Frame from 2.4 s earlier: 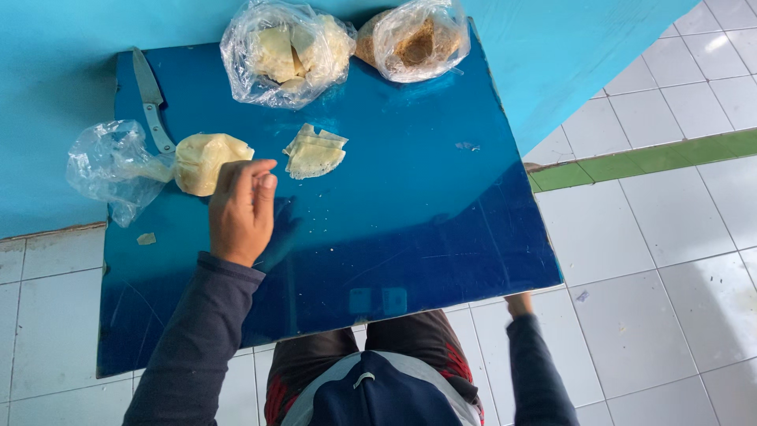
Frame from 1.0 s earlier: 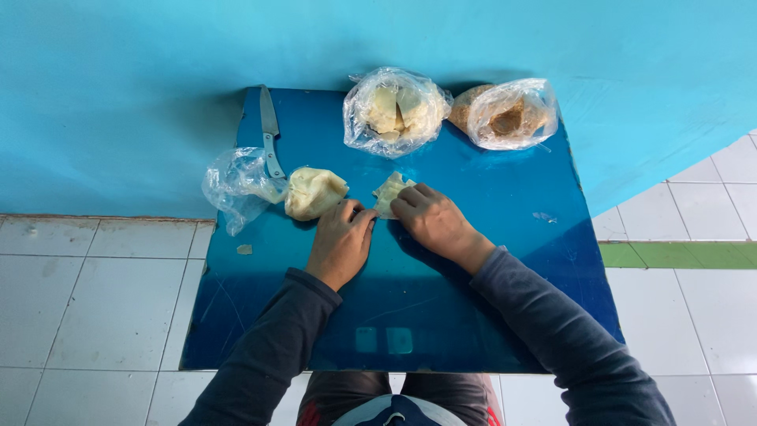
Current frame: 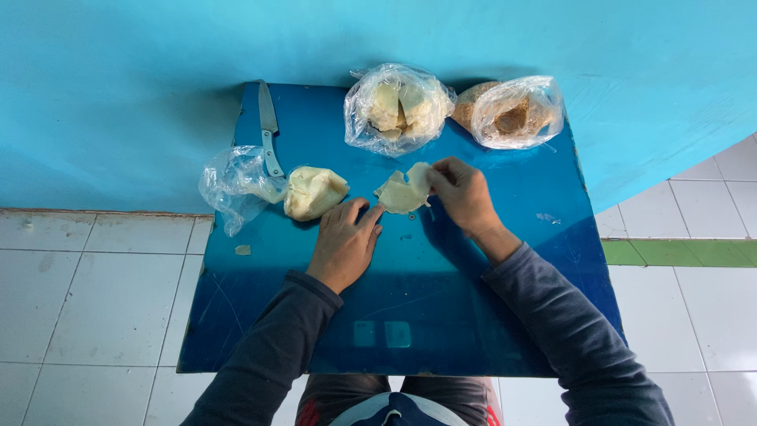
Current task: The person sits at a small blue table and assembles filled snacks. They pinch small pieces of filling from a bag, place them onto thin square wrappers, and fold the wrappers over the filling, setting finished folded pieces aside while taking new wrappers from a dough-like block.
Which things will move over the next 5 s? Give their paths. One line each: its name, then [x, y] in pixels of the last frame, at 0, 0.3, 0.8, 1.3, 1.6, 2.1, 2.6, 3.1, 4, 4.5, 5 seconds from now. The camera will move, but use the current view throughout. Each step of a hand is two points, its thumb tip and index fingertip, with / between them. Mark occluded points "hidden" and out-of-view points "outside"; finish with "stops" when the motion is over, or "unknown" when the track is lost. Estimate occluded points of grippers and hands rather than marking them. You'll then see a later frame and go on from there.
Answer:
thin pale pastry wrapper: [420, 180] [459, 168] [400, 244] [403, 253] stops
small clear plastic spoon: [545, 144] [545, 144] [545, 144] [545, 144] [545, 144] [530, 135] [523, 135] [528, 129] [428, 249] [426, 253] [421, 256]
left hand: [380, 230]/[379, 208] [383, 228]/[382, 206] [390, 245]/[391, 233] [389, 253]/[385, 245] [395, 256]/[392, 251] [387, 259]/[383, 249] [387, 260]/[383, 253] [386, 259]/[381, 253] stops
right hand: [428, 171]/[426, 170] [466, 164]/[462, 163] [402, 268]/[400, 259] [425, 269]/[416, 256] [460, 235]/[455, 225] [534, 132]/[537, 127] [535, 134]/[527, 130] [551, 132]/[540, 129] [457, 251]/[449, 246] [451, 263]/[444, 251] [447, 265]/[438, 253]

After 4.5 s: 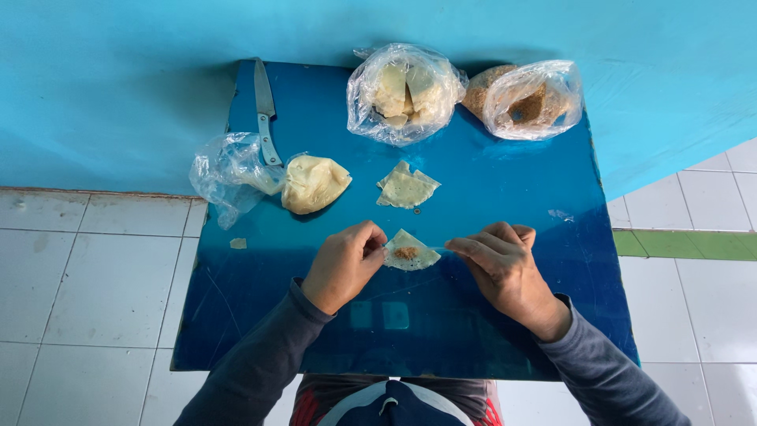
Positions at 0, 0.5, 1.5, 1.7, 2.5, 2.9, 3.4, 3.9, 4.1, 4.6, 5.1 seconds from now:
small clear plastic spoon: [431, 250] [426, 253] [551, 139] stops
left hand: [384, 251]/[380, 242] [384, 249]/[380, 242] [393, 251]/[391, 242] [391, 252]/[390, 243] [398, 258]/[394, 250] [399, 262]/[401, 252] [405, 271]/[400, 259] [401, 276]/[401, 256] [401, 266]/[401, 249] [397, 260]/[398, 250] [403, 252]/[393, 245]
right hand: [456, 258]/[449, 247] [452, 261]/[444, 249] [461, 255]/[456, 237] [435, 262]/[433, 248] [418, 264]/[416, 253] [412, 267]/[410, 256] [417, 276]/[407, 258] [419, 266]/[411, 252] [414, 271]/[408, 253] [413, 262]/[411, 254] [411, 264]/[409, 252]

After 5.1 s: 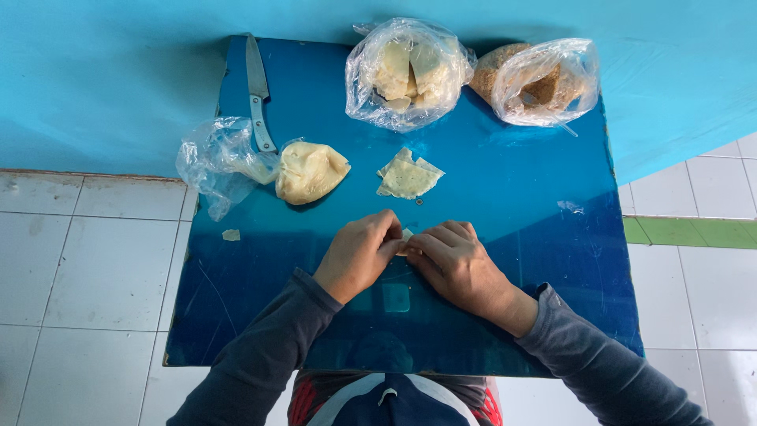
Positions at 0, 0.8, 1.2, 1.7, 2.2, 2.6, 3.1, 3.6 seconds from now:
thin pale pastry wrapper: [405, 240] [401, 241] [401, 235] [403, 236] [404, 223] [410, 225] [415, 233] [414, 242]
left hand: [404, 244]/[393, 236] [396, 250]/[390, 243] [400, 238]/[388, 232] [399, 244]/[392, 235] [393, 232]/[394, 219] [400, 230]/[397, 218] [410, 237]/[407, 229] [407, 241]/[407, 241]
right hand: [412, 257]/[411, 244] [409, 262]/[411, 248] [407, 248]/[406, 235] [409, 240]/[409, 231] [424, 240]/[409, 215] [418, 237]/[411, 217] [421, 249]/[419, 225] [422, 257]/[422, 241]

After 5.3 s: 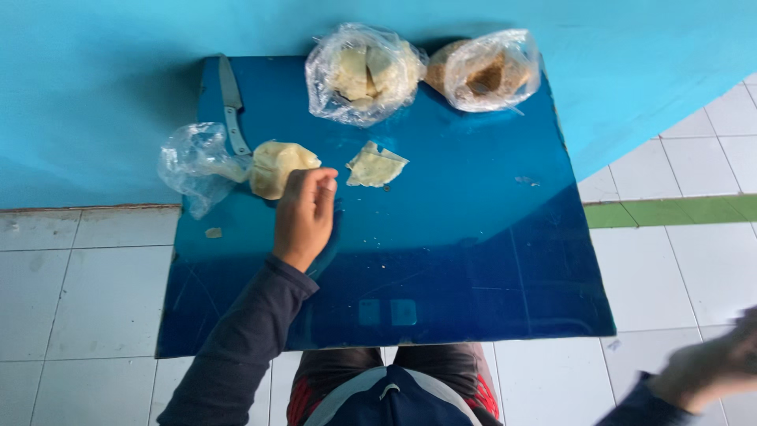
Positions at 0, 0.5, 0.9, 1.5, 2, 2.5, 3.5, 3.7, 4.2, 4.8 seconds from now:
thin pale pastry wrapper: [377, 166] [366, 166] [365, 165] [371, 165] [404, 187] [383, 223] [390, 229] stops
small clear plastic spoon: [512, 106] [512, 106] [512, 106] [512, 106] [512, 106] [512, 106] [496, 90] [505, 88] [502, 94] [511, 89]
left hand: [335, 183]/[333, 175] [344, 196]/[343, 181] [340, 192]/[351, 167] [340, 196]/[350, 168] [370, 212]/[375, 197] [374, 230]/[369, 214] [369, 228]/[366, 223] stops

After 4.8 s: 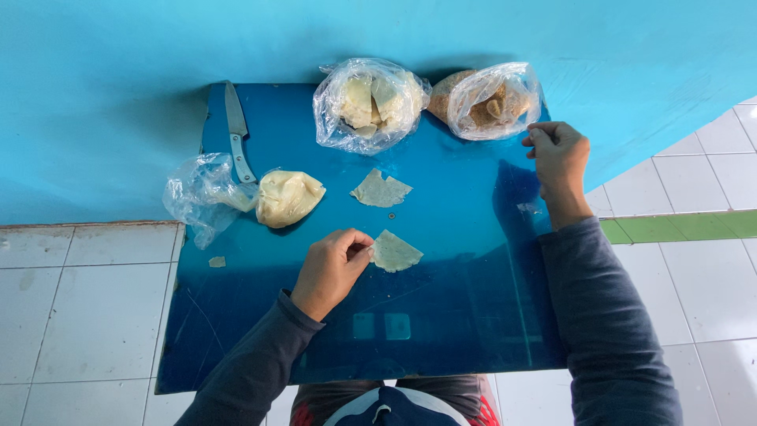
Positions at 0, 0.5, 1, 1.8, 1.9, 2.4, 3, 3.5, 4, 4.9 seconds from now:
small clear plastic spoon: [512, 117] [445, 210] [410, 249] [528, 135] [535, 119] [515, 134] stops
left hand: [371, 251]/[369, 245] [373, 251]/[368, 244] [370, 250]/[366, 243] [372, 250]/[369, 242] [372, 250]/[369, 242] [376, 253]/[374, 244] [383, 260]/[380, 254] [383, 266]/[393, 252] [386, 261]/[388, 244] [391, 275]/[386, 263]
right hand: [531, 124]/[526, 121] [484, 214]/[475, 211] [443, 253]/[437, 245] [561, 156]/[552, 153] [560, 133]/[551, 130] [435, 259]/[432, 241] [421, 255]/[418, 252] [420, 259]/[417, 252] [414, 255]/[408, 244] [406, 270]/[394, 253]

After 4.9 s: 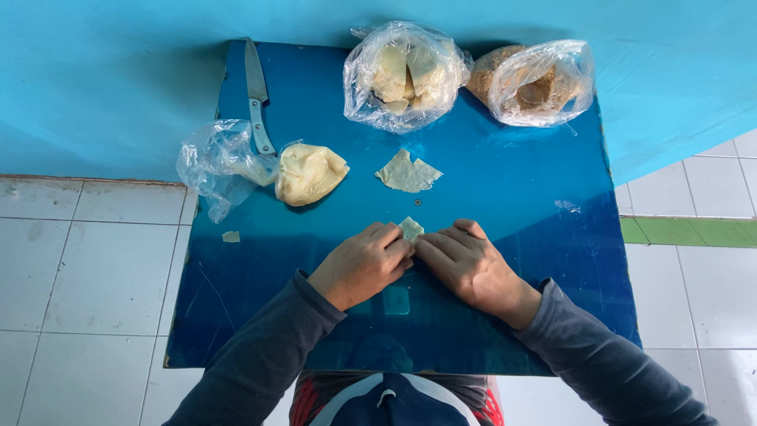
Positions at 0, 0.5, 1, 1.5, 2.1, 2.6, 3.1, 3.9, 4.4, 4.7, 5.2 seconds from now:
thin pale pastry wrapper: [410, 232] [412, 238] [412, 241] [411, 239] [410, 235] [409, 237] [409, 232] [413, 220] [600, 259] hidden hidden
left hand: [409, 264]/[405, 251] [404, 256]/[408, 242] [409, 244]/[401, 239] [406, 254]/[402, 243] [407, 241]/[400, 233] [404, 243]/[397, 239] [405, 235]/[396, 230] [403, 224]/[399, 216] [414, 236]/[411, 212] [408, 222]/[404, 207] [377, 199]/[374, 188]
right hand: [426, 261]/[416, 243] [420, 257]/[418, 246] [419, 255]/[417, 242] [412, 253]/[412, 244] [414, 248]/[417, 241] [419, 245]/[419, 236] [424, 246]/[415, 230] [417, 232]/[413, 204] [603, 284]/[605, 272] [657, 348]/[652, 341] [641, 303]/[645, 291]

